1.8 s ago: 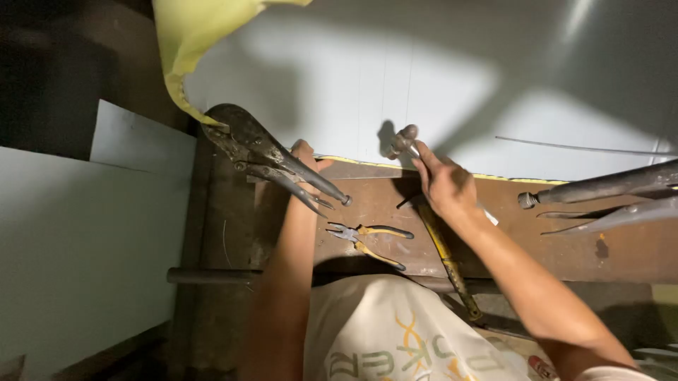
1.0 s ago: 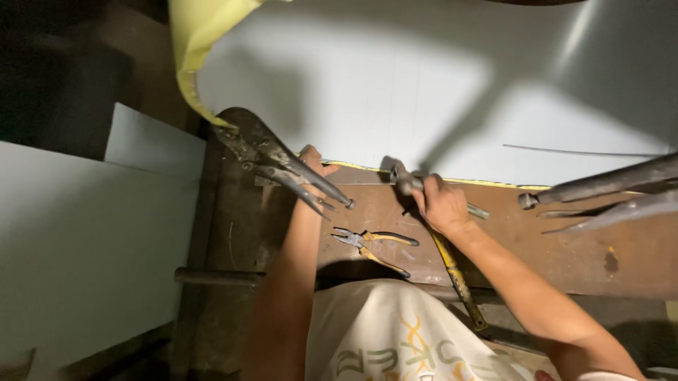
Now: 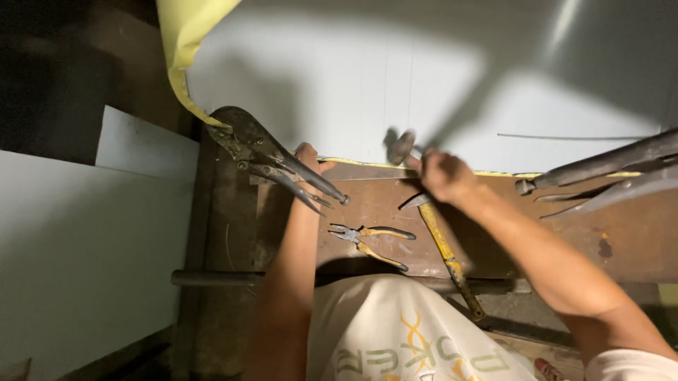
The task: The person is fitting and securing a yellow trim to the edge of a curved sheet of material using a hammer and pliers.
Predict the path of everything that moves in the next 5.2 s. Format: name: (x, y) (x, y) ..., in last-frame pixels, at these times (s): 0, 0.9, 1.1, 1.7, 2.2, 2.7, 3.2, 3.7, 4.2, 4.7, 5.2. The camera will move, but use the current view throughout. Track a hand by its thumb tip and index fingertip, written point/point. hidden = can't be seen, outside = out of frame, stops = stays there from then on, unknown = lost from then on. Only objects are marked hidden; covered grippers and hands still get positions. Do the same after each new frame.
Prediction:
ball-peen hammer with steel handle: (426, 161) (443, 145) (438, 152) (445, 143) (459, 134) (444, 138) (432, 196) (426, 199) (434, 174) (429, 167) (448, 146)
steel locking pliers: (265, 156) (262, 160) (261, 157) (266, 162) (261, 159) (271, 159) (282, 160) (280, 163) (282, 169) (292, 160) (280, 168)
steel locking pliers: (619, 176) (622, 186) (621, 177) (624, 188) (621, 185) (623, 195) (630, 154) (623, 153) (613, 167) (629, 129) (620, 175)
left hand: (308, 146)/(319, 149) (305, 146)/(318, 144) (306, 145)/(317, 144) (313, 153)/(318, 153) (304, 149)/(317, 149) (314, 149)/(324, 150) (313, 146)/(320, 153) (316, 148)/(322, 153) stops
right hand: (437, 152)/(419, 142) (428, 139)/(435, 146) (430, 150)/(426, 146) (432, 141)/(440, 150) (446, 140)/(452, 145) (441, 138)/(444, 134) (417, 198)/(427, 186) (410, 198)/(422, 185) (420, 168)/(435, 174) (412, 165)/(426, 173) (440, 149)/(440, 140)

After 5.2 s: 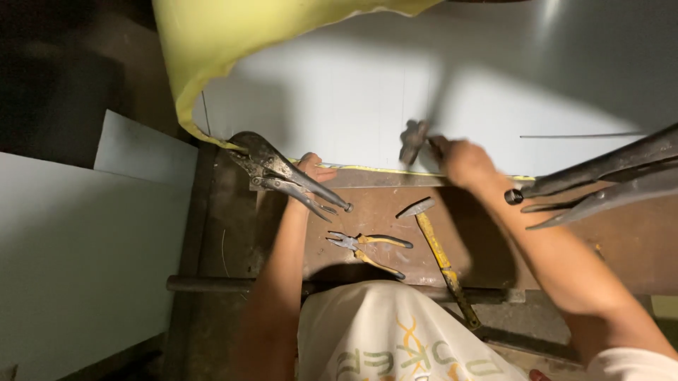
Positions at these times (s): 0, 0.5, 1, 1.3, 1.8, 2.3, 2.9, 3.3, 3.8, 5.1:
ball-peen hammer with steel handle: (443, 151) (438, 162) (441, 155) (446, 151) (437, 153) (436, 166) (441, 153) (423, 159) (412, 191) (435, 162)
steel locking pliers: (609, 180) (618, 162) (621, 171) (616, 180) (615, 175) (616, 177) (610, 172) (610, 175) (600, 173) (610, 173)
left hand: (314, 154)/(322, 159) (316, 154)/(320, 162) (325, 158)/(320, 158) (332, 164)/(320, 160) (335, 171)/(317, 161) (335, 165)/(320, 160) (318, 156)/(318, 162) (308, 157)/(315, 166) (314, 158)/(319, 164) (316, 158)/(323, 160)
right hand: (435, 154)/(435, 145) (435, 159)/(431, 153) (421, 149)/(421, 147) (429, 151)/(427, 147) (425, 153)/(424, 152) (422, 164)/(418, 146) (423, 154)/(427, 149) (412, 161)/(421, 157) (403, 182)/(412, 177) (415, 162)/(421, 160)

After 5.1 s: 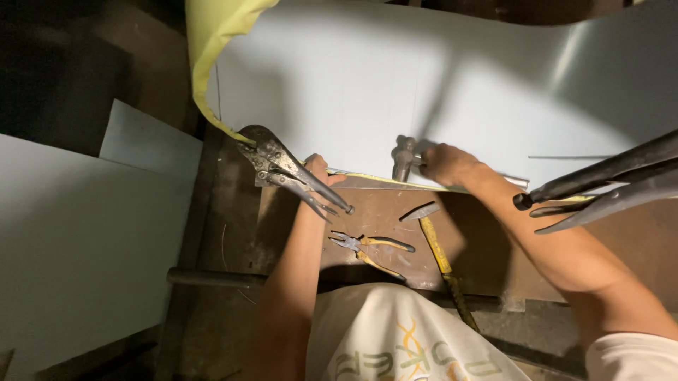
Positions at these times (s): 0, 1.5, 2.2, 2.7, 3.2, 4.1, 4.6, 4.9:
ball-peen hammer with steel handle: (441, 166) (427, 194) (440, 183) (465, 162) (463, 163) (435, 193) (450, 169) (453, 161)
curved sheet with yellow edge: (426, 101) (437, 94) (441, 97) (429, 94) (439, 91) (517, 79) (514, 93) (511, 91)
steel locking pliers: (285, 169) (309, 176) (310, 183) (310, 179) (315, 173) (342, 174) (375, 175) (370, 174)
steel locking pliers: (614, 184) (622, 141) (616, 146) (559, 75) (588, 78) outside outside outside
left hand: (321, 156)/(329, 159) (343, 163)/(346, 170) (352, 185)/(356, 171) (336, 221)/(341, 215) outside (463, 55)/outside outside/(457, 14) outside/(471, 18)
right hand: (421, 165)/(427, 163) (406, 195)/(416, 189) (427, 183)/(439, 181) (458, 169)/(464, 163) (453, 167)/(461, 166) (427, 186)/(431, 180) (438, 172)/(441, 171) (446, 165)/(448, 166)

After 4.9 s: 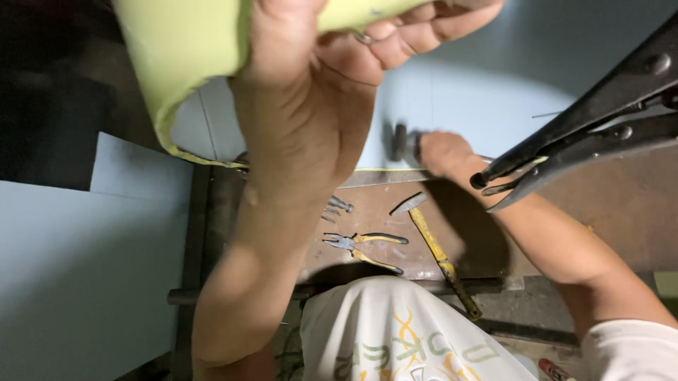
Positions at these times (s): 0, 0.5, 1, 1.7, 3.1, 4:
curved sheet with yellow edge: (418, 93) (407, 92) (399, 98) (413, 92) (410, 87) (410, 87)
steel locking pliers: (297, 190) (290, 193) (284, 196) (290, 191) stops
steel locking pliers: (599, 122) (579, 144) (572, 149) (599, 117) (604, 153) (602, 158)
left hand: outside/(366, 28) (336, 18)/(396, 38) (406, 149)/(414, 148) (288, 181)/(298, 185) (312, 163)/(312, 171) (309, 167)/(311, 171)
right hand: (428, 157)/(431, 156) (425, 153)/(429, 152) (408, 171)/(430, 162) (413, 173)/(427, 160) (420, 160)/(424, 154) (423, 156)/(425, 157)

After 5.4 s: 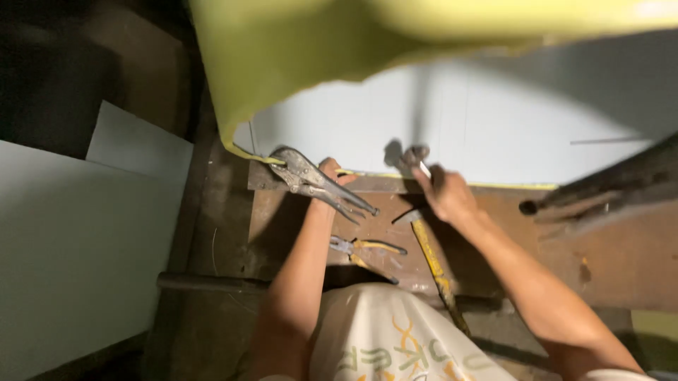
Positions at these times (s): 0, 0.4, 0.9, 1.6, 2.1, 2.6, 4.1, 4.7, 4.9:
ball-peen hammer with steel handle: (430, 177) (437, 175) (451, 157) (445, 163) (452, 162) (465, 162) (492, 182) (446, 208) (445, 208)
curved sheet with yellow edge: (434, 97) (434, 100) (433, 99) (436, 101) (437, 105) (443, 107) (440, 114) (444, 106) (442, 108)
steel locking pliers: (619, 190) (613, 196) (613, 179) (613, 194) (612, 203) (620, 200) (624, 203) (626, 133) (624, 137)
left hand: (335, 160)/(338, 167) (334, 165)/(336, 170) (332, 165)/(337, 170) (332, 166)/(339, 171) (332, 165)/(336, 169) (333, 170)/(341, 170) (330, 172)/(335, 175) (347, 168)/(353, 173) (348, 171)/(357, 176)
right hand: (415, 169)/(428, 181) (419, 172)/(434, 179) (445, 160)/(451, 163) (440, 168)/(441, 170) (451, 170)/(454, 173) (461, 169)/(465, 171) (494, 189)/(495, 191) (428, 201)/(445, 200) (433, 204)/(449, 201)

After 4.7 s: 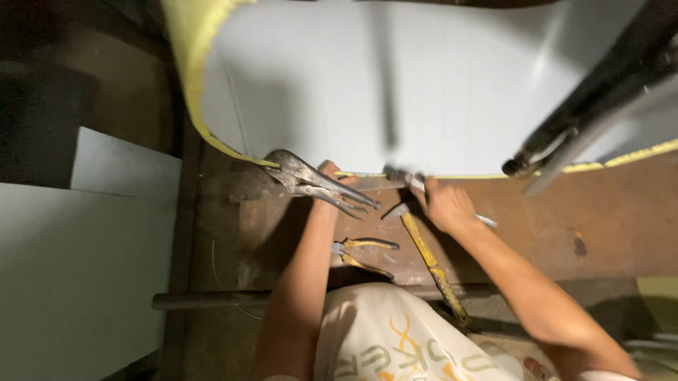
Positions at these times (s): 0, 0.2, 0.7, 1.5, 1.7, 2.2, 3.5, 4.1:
ball-peen hammer with steel handle: (434, 195) (433, 195) (440, 161) (443, 142) (447, 144) (442, 145) (443, 152) (443, 158)
steel locking pliers: (609, 101) (607, 105) (617, 151) (605, 120) (610, 130) (613, 150) (610, 159) (609, 164)
right hand: (415, 190)/(434, 187) (421, 192)/(437, 188) (431, 162)/(442, 159) (441, 149)/(446, 150) (444, 152)/(445, 155) (438, 152)/(441, 151) (442, 161)/(445, 164) (437, 166)/(443, 172)

